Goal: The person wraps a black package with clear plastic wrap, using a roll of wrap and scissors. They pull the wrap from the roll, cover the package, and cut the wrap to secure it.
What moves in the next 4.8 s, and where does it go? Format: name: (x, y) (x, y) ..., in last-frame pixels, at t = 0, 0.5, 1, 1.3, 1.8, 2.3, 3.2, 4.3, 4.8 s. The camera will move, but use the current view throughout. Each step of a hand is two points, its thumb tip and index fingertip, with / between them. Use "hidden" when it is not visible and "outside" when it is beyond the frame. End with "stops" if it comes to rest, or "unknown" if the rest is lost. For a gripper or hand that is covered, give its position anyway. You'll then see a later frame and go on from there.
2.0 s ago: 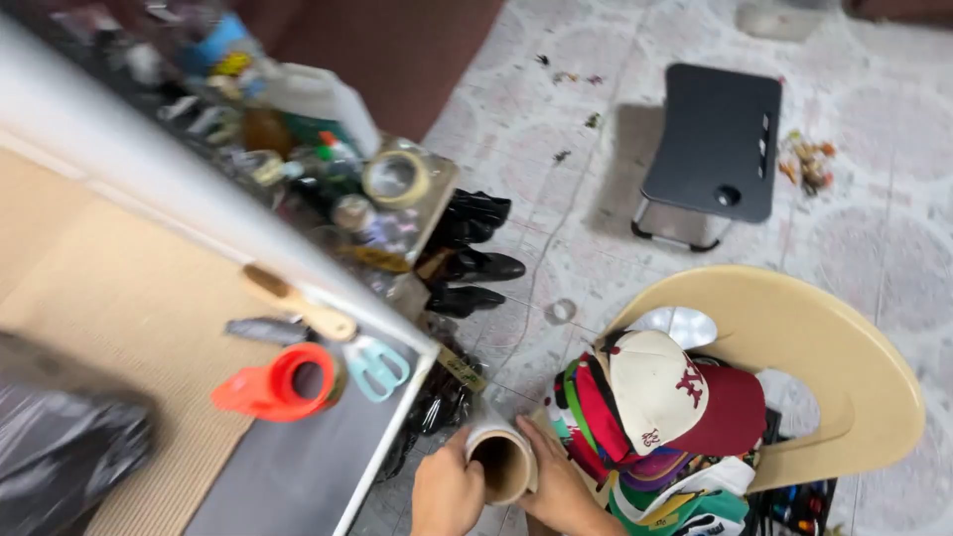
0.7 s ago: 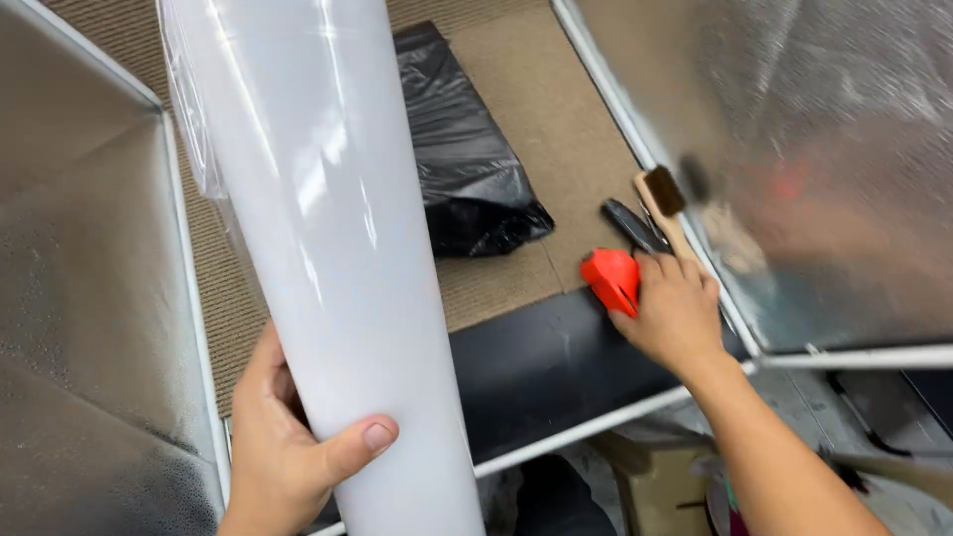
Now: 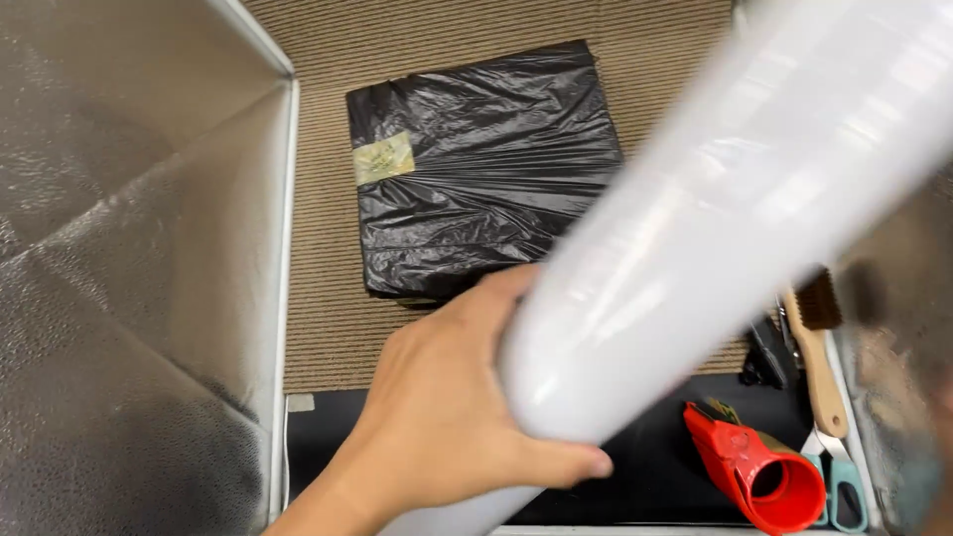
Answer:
roll of clear plastic wrap: (677, 261) (335, 364) (302, 274) (322, 264) (353, 269) (357, 263) (350, 231) (344, 232) (336, 210)
left hand: (590, 470)/(538, 269) (350, 440)/(429, 363) (300, 315)/(378, 288) (306, 284)/(371, 264) (358, 262)/(394, 255) (343, 163)/(366, 164) (271, 88)/(281, 89) outside outside

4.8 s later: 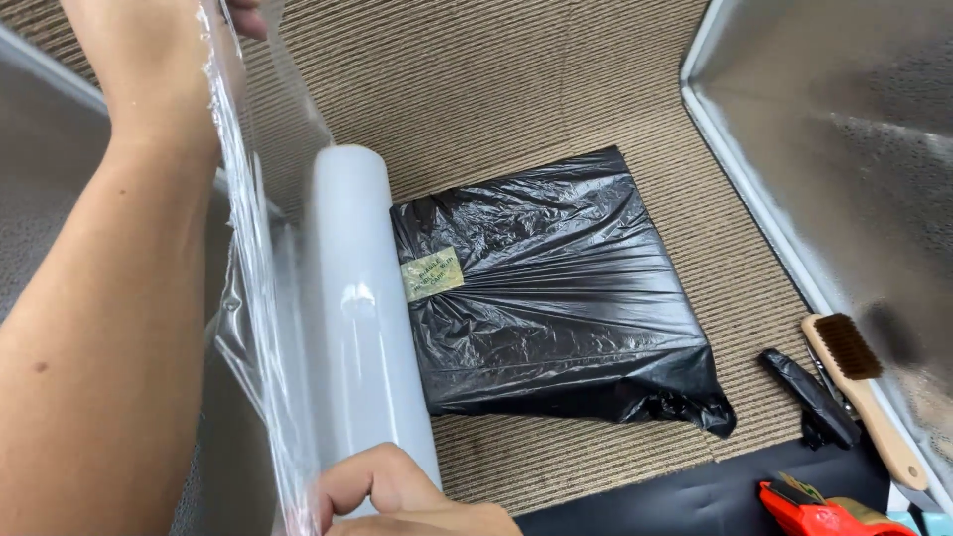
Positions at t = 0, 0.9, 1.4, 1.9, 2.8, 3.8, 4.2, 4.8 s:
roll of clear plastic wrap: (368, 335) (472, 363) (466, 352) (439, 345) (420, 303) stops
black plastic-wrapped package: (551, 295) (551, 295) (551, 295) (551, 295) (557, 293) (595, 269) (599, 269) (526, 243)
left hand: (203, 14)/(217, 3) outside/(476, 5) (519, 215)/(543, 227) (507, 172)/(536, 169) (591, 166)/(541, 170) (535, 324)/(487, 267) (637, 251)/(578, 198) (427, 180)/(451, 170)

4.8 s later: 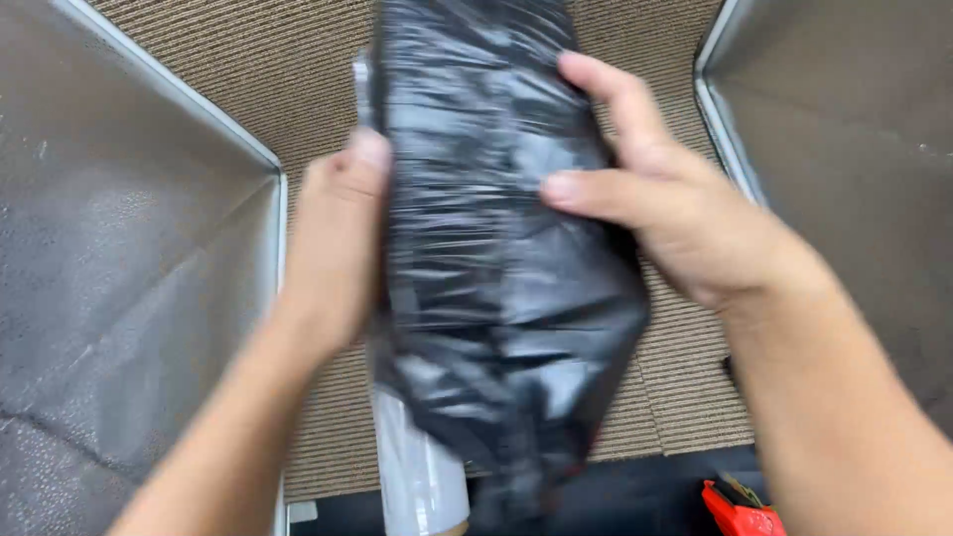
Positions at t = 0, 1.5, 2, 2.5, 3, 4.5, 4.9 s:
roll of clear plastic wrap: (418, 469) (423, 419) (548, 293) (585, 280) (619, 265) (617, 287) (688, 314)
black plastic-wrapped package: (491, 223) (186, 313) (316, 268) (305, 268) (288, 264) (523, 261) (544, 255)
left hand: (374, 151)/(421, 143) (110, 156)/(96, 120) (164, 182)/(212, 189) (155, 201)/(216, 198) (150, 207)/(191, 225) (561, 167)/(540, 95) (647, 182)/(610, 136)
right hand: (560, 183)/(568, 70) (392, 457)/(438, 380) (554, 405)/(577, 325) (602, 363)/(627, 328) (627, 305)/(665, 274) (581, 358)/(600, 297) (704, 336)/(684, 293)

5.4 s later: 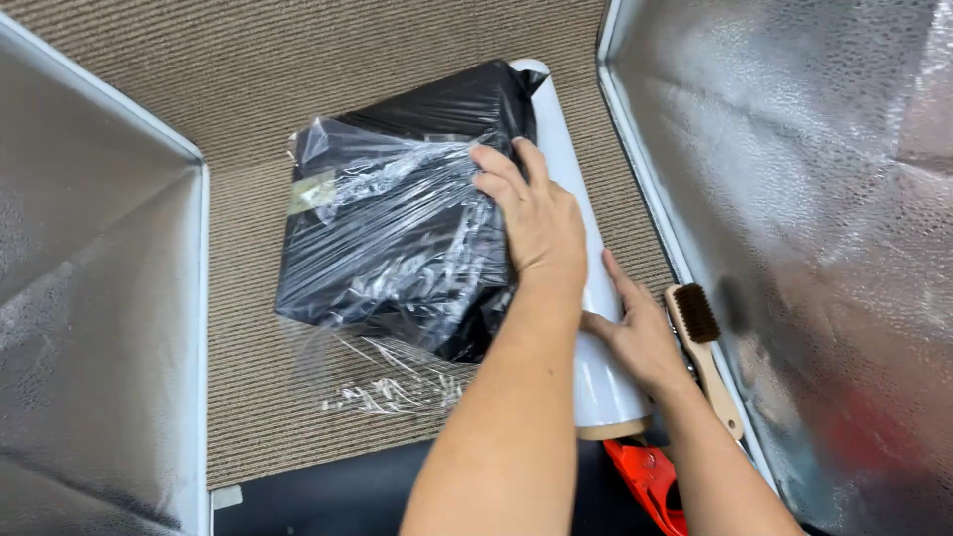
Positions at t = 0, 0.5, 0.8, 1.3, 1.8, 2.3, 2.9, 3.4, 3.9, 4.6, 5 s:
roll of clear plastic wrap: (590, 253) (549, 232) (536, 233) (516, 216) stops
black plastic-wrapped package: (414, 211) (373, 199) (360, 204) (333, 201) (307, 188) (307, 183) (321, 210) (324, 208) (334, 215) (343, 210) (343, 210)
red tape dispenser: (648, 482) (648, 482) (648, 482) (648, 482) (648, 482) (648, 482) (648, 482) (648, 482) (648, 482) (630, 448) (493, 385)
left hand: (540, 184)/(521, 171) (489, 178)/(474, 164) (474, 209)/(460, 191) (482, 184)/(479, 151) (322, 184)/(336, 122) (299, 30)/(319, 26) (369, 128)/(355, 117) (414, 166)/(393, 150) (439, 224)/(443, 156) (512, 306)/(522, 263) (467, 297)/(458, 320)
right hand: (574, 308)/(601, 248) (552, 303)/(554, 250) (519, 312)/(564, 234) (470, 271)/(500, 205) (419, 274)/(399, 233) (415, 286)/(410, 242) (441, 287)/(418, 245) (468, 302)/(452, 272) (502, 344)/(482, 277) (634, 502)/(647, 477) (508, 436)/(507, 418)

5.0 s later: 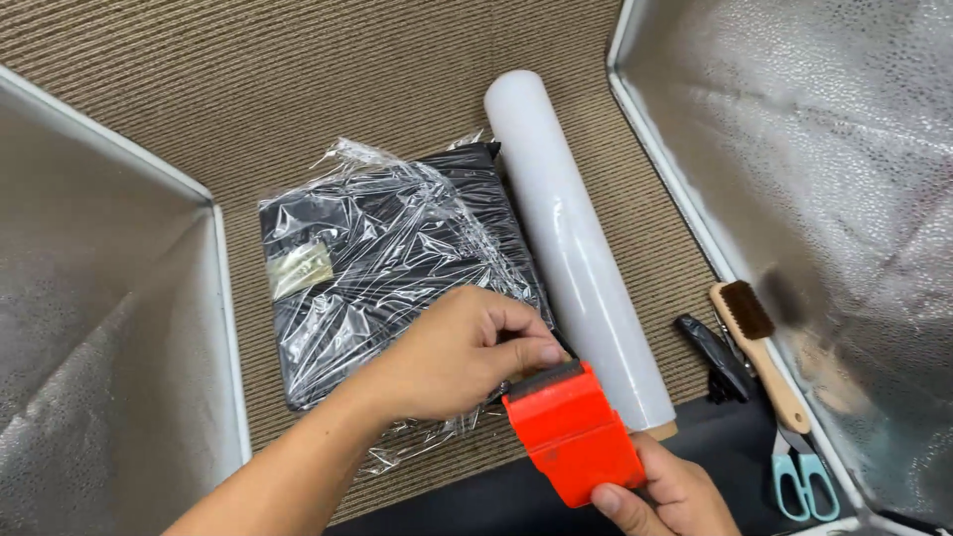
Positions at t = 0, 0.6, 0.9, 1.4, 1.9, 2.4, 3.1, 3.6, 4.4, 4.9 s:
roll of clear plastic wrap: (575, 246) (575, 246) (575, 246) (575, 246) (575, 246) (575, 246) (573, 252) (573, 254) (607, 255) (475, 315)
black plastic-wrapped package: (399, 275) (399, 275) (399, 275) (399, 275) (399, 275) (399, 275) (399, 275) (404, 295) (346, 276) (140, 330)
red tape dispenser: (573, 432) (606, 413) (734, 437) (728, 430) (739, 440) (750, 452) stops
piece of tan printed tape: hidden hidden (586, 377) (537, 290) (508, 237) (505, 231) (499, 225) stops
left hand: (560, 352)/(553, 377) (548, 395)/(557, 405) (597, 341)/(572, 361) (571, 292)/(559, 317) (507, 216)/(503, 206) (508, 224)/(499, 205) (453, 164)/(415, 101) (267, 322)/(294, 321) (188, 318)/(225, 298) outside
right hand: (597, 485)/(586, 463) (626, 458)/(604, 450) (715, 473)/(724, 481) (666, 427)/(712, 397) (520, 264)/(539, 237) (510, 263)/(542, 217) (574, 269)/(566, 250) (509, 276)/(521, 242) (567, 288)/(612, 208) (454, 328)/(470, 267)

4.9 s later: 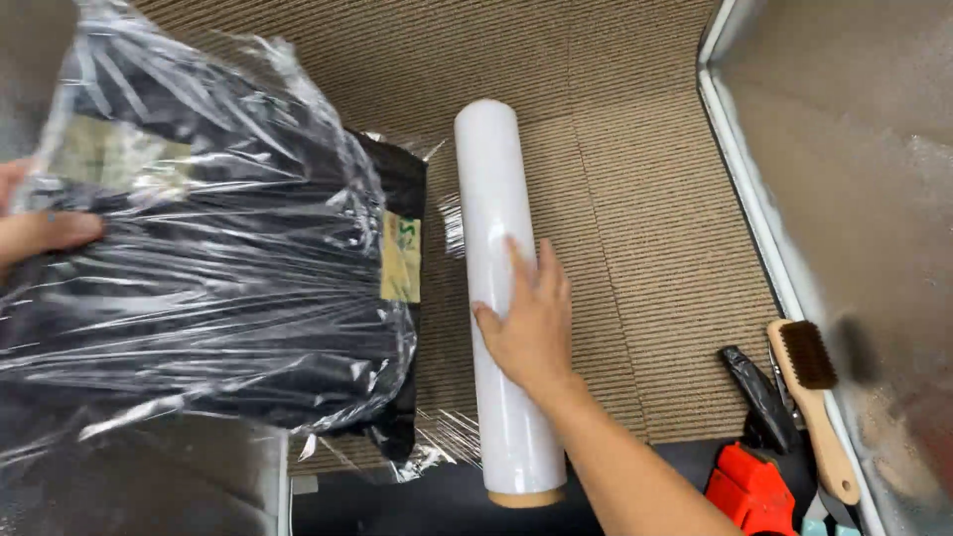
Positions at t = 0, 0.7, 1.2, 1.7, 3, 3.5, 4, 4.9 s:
roll of clear plastic wrap: (503, 298) (583, 302) (603, 458) (639, 278) (633, 429) (597, 289) (566, 450) (590, 262)
black plastic-wrapped package: (216, 261) (430, 230) (556, 250) (518, 236) (522, 238) (453, 209) (428, 286) (414, 265)
left hand: (103, 227)/(99, 190) (600, 210)/(550, 158) (655, 216)/(634, 134) (631, 145)/(595, 86) (404, 292)/(430, 280) (317, 311)/(326, 297) (327, 313)/(299, 263) (565, 306)/(521, 239)
right hand: (483, 307)/(508, 250) (598, 310)/(589, 272) (554, 373)/(639, 297) (628, 320)/(658, 274) (630, 330)/(696, 264) (573, 360)/(628, 276) (516, 365)/(578, 278) (616, 324)/(603, 282)

